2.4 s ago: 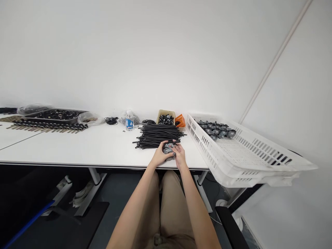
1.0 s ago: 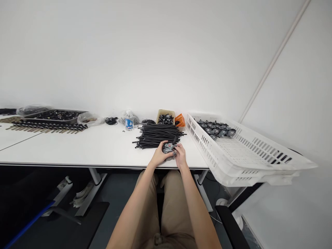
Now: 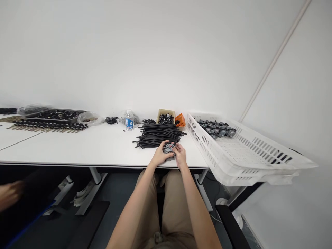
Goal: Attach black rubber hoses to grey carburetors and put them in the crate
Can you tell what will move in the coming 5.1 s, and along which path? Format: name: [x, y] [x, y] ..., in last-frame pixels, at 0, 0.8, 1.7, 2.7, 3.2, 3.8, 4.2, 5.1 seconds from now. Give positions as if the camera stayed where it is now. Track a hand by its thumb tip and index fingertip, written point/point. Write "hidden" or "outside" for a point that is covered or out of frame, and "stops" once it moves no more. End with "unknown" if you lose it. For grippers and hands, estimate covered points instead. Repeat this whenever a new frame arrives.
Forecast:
grey metal carburetor: [169, 149] [169, 150] [169, 156] [156, 145] [154, 145] [151, 145] [154, 145] [157, 144]
black rubber hose: hidden hidden hidden hidden hidden [163, 131] [183, 132] [186, 147]
left hand: [174, 154]/[170, 142] [174, 154]/[171, 143] [174, 153]/[175, 145] [145, 138]/[157, 140] [146, 138]/[155, 139] [142, 140]/[152, 139] [146, 139]/[154, 139] [153, 139]/[152, 139]
right hand: [172, 146]/[173, 144] [174, 145]/[173, 145] [176, 147]/[175, 145] [177, 144]/[175, 142] [160, 136]/[157, 135] [166, 129]/[165, 128] [190, 129]/[191, 123] [176, 143]/[176, 147]

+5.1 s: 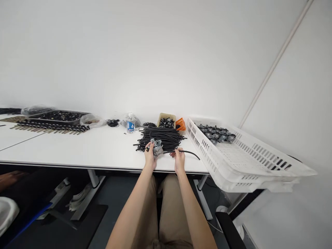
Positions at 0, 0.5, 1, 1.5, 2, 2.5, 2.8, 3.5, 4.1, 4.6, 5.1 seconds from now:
black rubber hose: [186, 151] [184, 151] [181, 150] [184, 151] [183, 152] [183, 157] [183, 160] [183, 152] [180, 142] [171, 137] [166, 139]
left hand: [154, 142]/[152, 142] [155, 142]/[153, 142] [157, 143]/[153, 142] [158, 144]/[153, 143] [157, 144]/[152, 143] [156, 144]/[151, 144] [157, 144]/[153, 144] [156, 143]/[155, 145] [158, 144]/[156, 145] [158, 145]/[157, 145] [151, 142]/[161, 146]
right hand: [176, 148]/[177, 151] [167, 151]/[167, 151] [166, 152]/[167, 154] [165, 152]/[167, 154] [164, 153]/[166, 155] [163, 154]/[166, 156] [164, 153]/[167, 156] [166, 153]/[167, 152] [166, 153]/[183, 142] [166, 153]/[168, 144] [167, 153]/[166, 149]

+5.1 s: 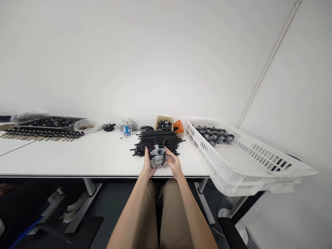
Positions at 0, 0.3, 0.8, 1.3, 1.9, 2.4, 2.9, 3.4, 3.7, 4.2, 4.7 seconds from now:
grey metal carburetor: [158, 156] [159, 159] [161, 160] [160, 156] [150, 150] [153, 151] [157, 152] [159, 153] [159, 152] [160, 154] [155, 155]
black rubber hose: [164, 142] [160, 144] [161, 144] [160, 142] [159, 154] [160, 155] [163, 155] [164, 153] [163, 152] [163, 154] [157, 157]
left hand: [148, 146]/[159, 150] [154, 150]/[160, 154] [157, 148]/[164, 155] [155, 148]/[161, 152] [152, 148]/[144, 145] [157, 149]/[149, 146] [158, 150]/[153, 145] [157, 149]/[154, 145] [157, 150]/[154, 146] [158, 150]/[156, 146] [148, 147]/[160, 147]
right hand: [165, 158]/[164, 153] [166, 158]/[166, 152] [167, 160]/[166, 146] [167, 155]/[167, 146] [168, 153]/[165, 155] [163, 158]/[162, 158] [165, 157]/[166, 156] [165, 157]/[167, 157] [164, 158]/[167, 148] [163, 156]/[166, 148] [170, 151]/[168, 148]

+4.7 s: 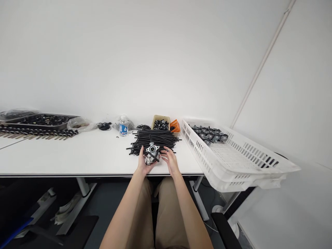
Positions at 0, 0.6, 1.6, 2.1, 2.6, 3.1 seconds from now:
grey metal carburetor: [151, 154] [159, 154] [223, 138] [215, 139] [221, 137] [221, 137]
black rubber hose: [153, 156] [160, 153] hidden hidden hidden hidden
left hand: [145, 145]/[156, 146] [154, 147]/[154, 144] [159, 153]/[162, 152] unknown
right hand: [167, 150]/[164, 147] [158, 157]/[162, 148] [223, 138]/[224, 133] [212, 140]/[215, 135] [219, 131]/[224, 127] [204, 195]/[198, 192]

